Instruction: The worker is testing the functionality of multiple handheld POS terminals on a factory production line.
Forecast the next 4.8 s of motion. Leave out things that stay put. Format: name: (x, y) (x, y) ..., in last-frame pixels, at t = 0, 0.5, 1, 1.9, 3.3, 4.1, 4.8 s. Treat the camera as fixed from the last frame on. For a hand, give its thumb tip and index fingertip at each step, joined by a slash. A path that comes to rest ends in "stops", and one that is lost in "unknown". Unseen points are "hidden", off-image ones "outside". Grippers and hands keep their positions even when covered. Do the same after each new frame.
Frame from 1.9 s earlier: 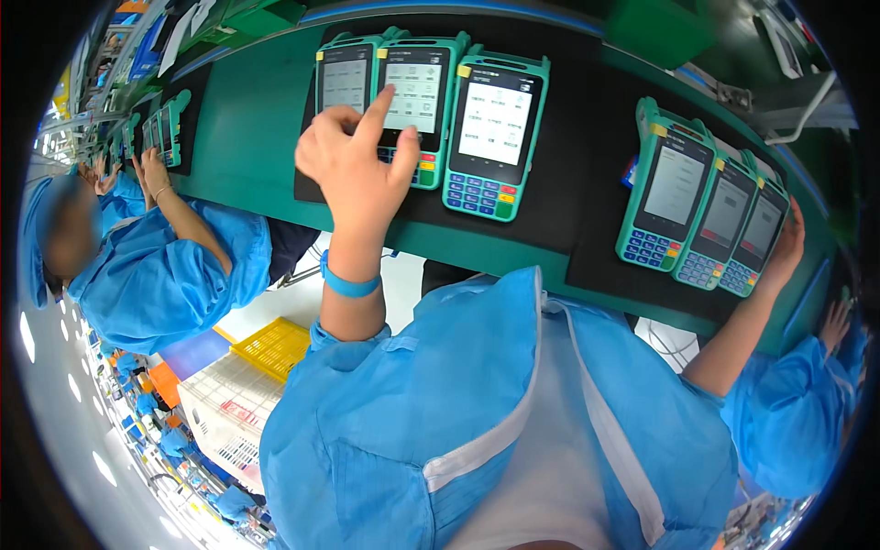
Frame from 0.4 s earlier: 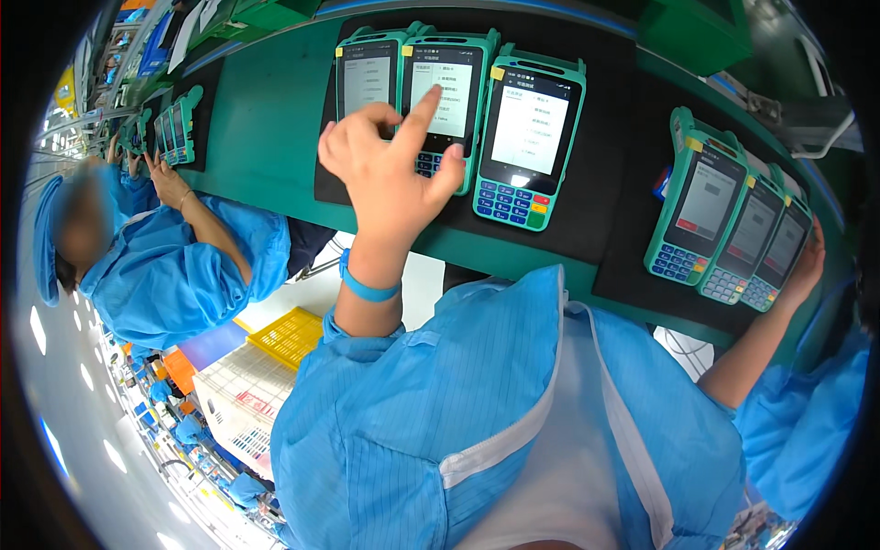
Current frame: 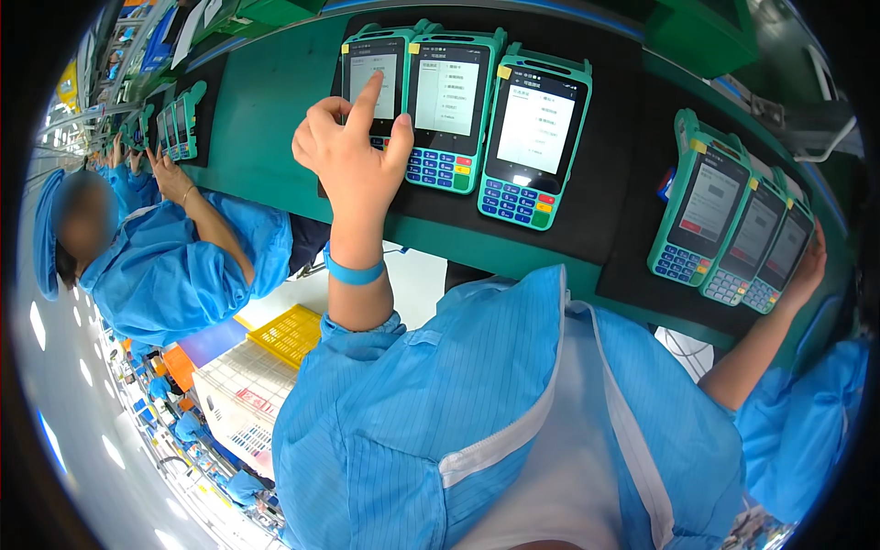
left hand: (402, 121)/(380, 80) (600, 217)/(628, 136) (679, 220)/(691, 124) (678, 219)/(700, 131) (684, 231)/(715, 180) (659, 248)/(693, 181) (325, 92)/(326, 99)
right hand: (824, 251)/(810, 217) (820, 243)/(805, 209) (815, 244)/(799, 202) (746, 255)/(810, 231) (796, 279)/(813, 242) (798, 273)/(810, 238) (814, 275)/(811, 238)

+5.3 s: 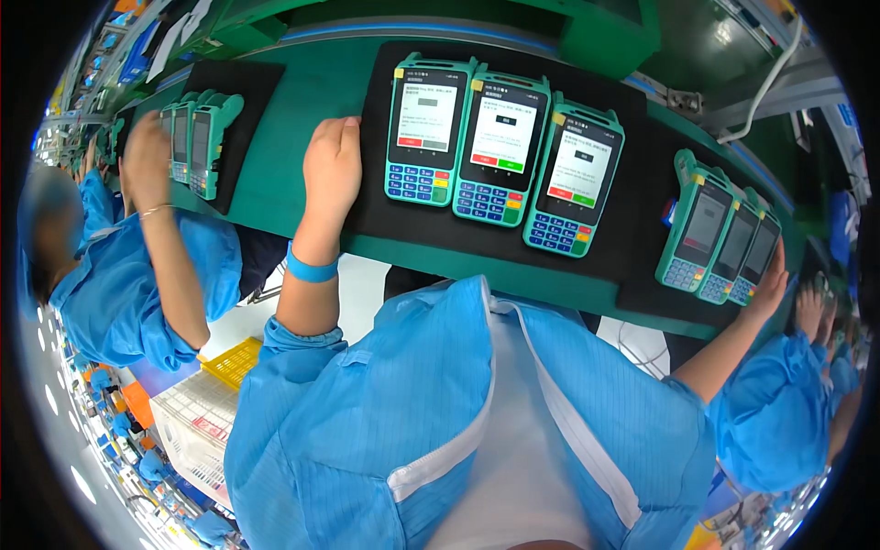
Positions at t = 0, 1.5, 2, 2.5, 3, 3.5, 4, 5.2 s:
black mat with three green POS terminals: (183, 143) (183, 143) (183, 143) (183, 143) (183, 143) (183, 143) (188, 133) (266, 130)
left hand: (345, 119)/(352, 123) (438, 194)/(444, 154) (549, 217)/(571, 176) (523, 194)/(535, 146) (460, 161)/(461, 114) (311, 131)/(295, 101) (242, 161)/(237, 141) (384, 136)/(387, 112)

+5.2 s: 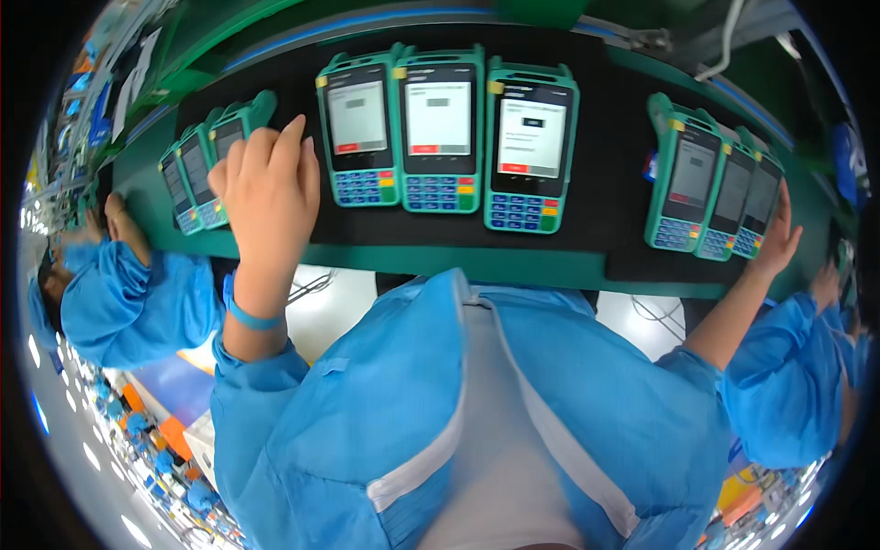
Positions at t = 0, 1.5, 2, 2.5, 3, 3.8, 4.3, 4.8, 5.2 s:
left hand: (309, 150)/(305, 126) (295, 111)/(307, 130) (304, 121)/(312, 119) (380, 147)/(322, 80) (525, 211)/(543, 147) (455, 223)/(457, 164) (394, 210)/(383, 156) (370, 178)/(352, 115) (442, 202)/(449, 141)
right hand: (802, 227)/(781, 186) (803, 238)/(781, 194) (810, 242)/(791, 205) stops

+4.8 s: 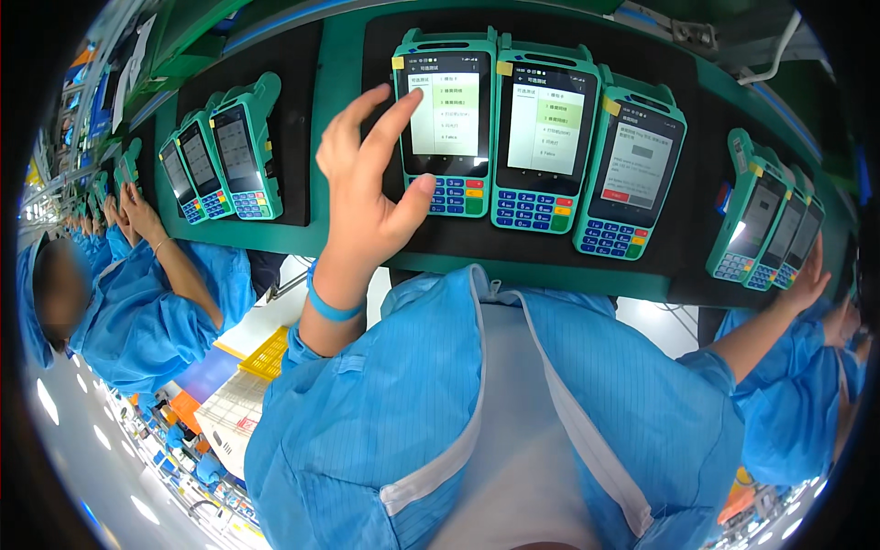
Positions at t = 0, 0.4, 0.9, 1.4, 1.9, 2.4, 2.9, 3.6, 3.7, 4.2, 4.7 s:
black mat with three green POS terminals: (542, 135) (542, 135) (542, 135) (542, 135) (542, 135) (468, 118) (687, 184) (709, 194) stops
black mat with three green POS terminals: (201, 164) (201, 164) (201, 164) (201, 164) (201, 164) (201, 164) (201, 164) (201, 162) (200, 162) (234, 165) (328, 159)
left hand: (436, 180)/(416, 102) (517, 214)/(536, 149) (580, 253)/(626, 213) (712, 272)/(750, 251) (688, 234)/(725, 181) (348, 112)/(341, 107) (525, 129)/(505, 116) (288, 172)/(270, 154) (284, 168)/(275, 162) (362, 140)/(354, 143) (527, 189)/(524, 185)
right hand: (831, 273)/(816, 234) (829, 273)/(815, 232) (829, 270)/(813, 227) (826, 264)/(811, 217) (824, 265)/(814, 220) (689, 208)/(714, 135) (794, 200)/(761, 143) (754, 242)/(784, 158) (756, 244)/(786, 158) (760, 230)/(777, 154) (779, 228)/(787, 164)

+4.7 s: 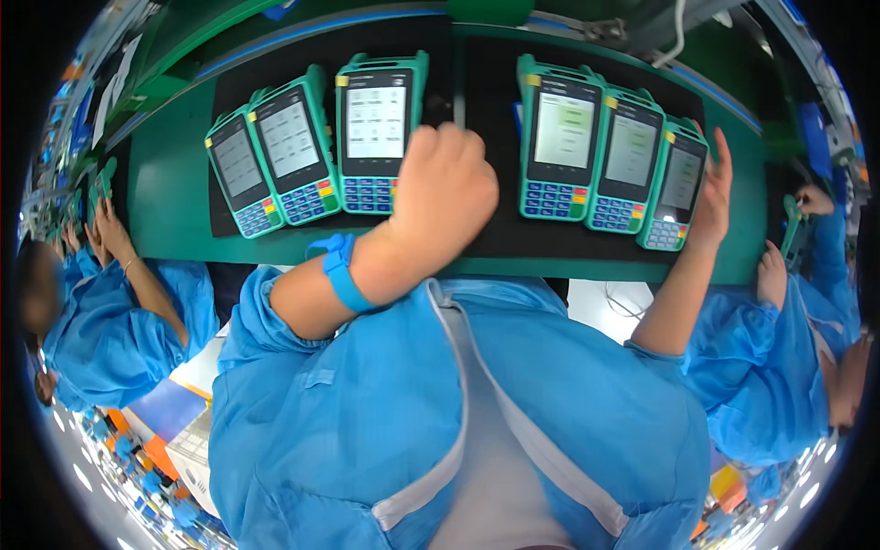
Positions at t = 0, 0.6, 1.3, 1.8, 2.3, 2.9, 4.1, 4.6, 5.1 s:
black mat with three green POS terminals: (290, 151) (317, 147) (451, 149) (526, 155) (526, 155) (526, 155) (526, 155) (525, 147) (514, 140)
left hand: (462, 182)/(459, 180) (209, 151)/(207, 146) (312, 121)/(307, 117) (402, 143)/(391, 97) (447, 161)/(408, 81) (460, 133)/(429, 62) (430, 148)/(395, 93) (430, 157)/(401, 97) (425, 143)/(397, 80)
right hand: (713, 185)/(715, 132) (420, 99)/(448, 42) (601, 105)/(573, 83) (649, 148)/(635, 112) (591, 159)/(644, 97) (601, 150)/(637, 93) (582, 143)/(633, 92) (621, 141)/(621, 104) (624, 123)/(616, 92)

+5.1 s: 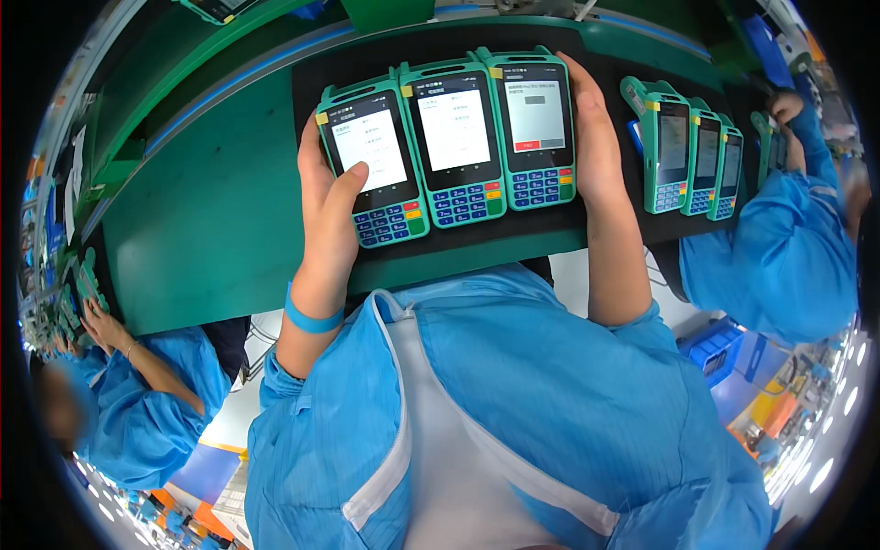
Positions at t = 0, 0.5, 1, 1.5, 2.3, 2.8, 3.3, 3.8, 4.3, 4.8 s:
left hand: (365, 169)/(324, 109) (373, 190)/(321, 125) (378, 182)/(315, 118) (374, 187)/(315, 124) (372, 186)/(314, 122) (375, 191)/(320, 124) (378, 189)/(303, 124) stops
right hand: (574, 91)/(560, 58) (579, 98)/(563, 65) (585, 93)/(563, 67) (575, 101)/(563, 67) (598, 87)/(566, 64) (597, 99)/(573, 70) (569, 153)/(571, 81) (566, 159)/(568, 80) (565, 155)/(568, 80) (497, 162)/(567, 68)

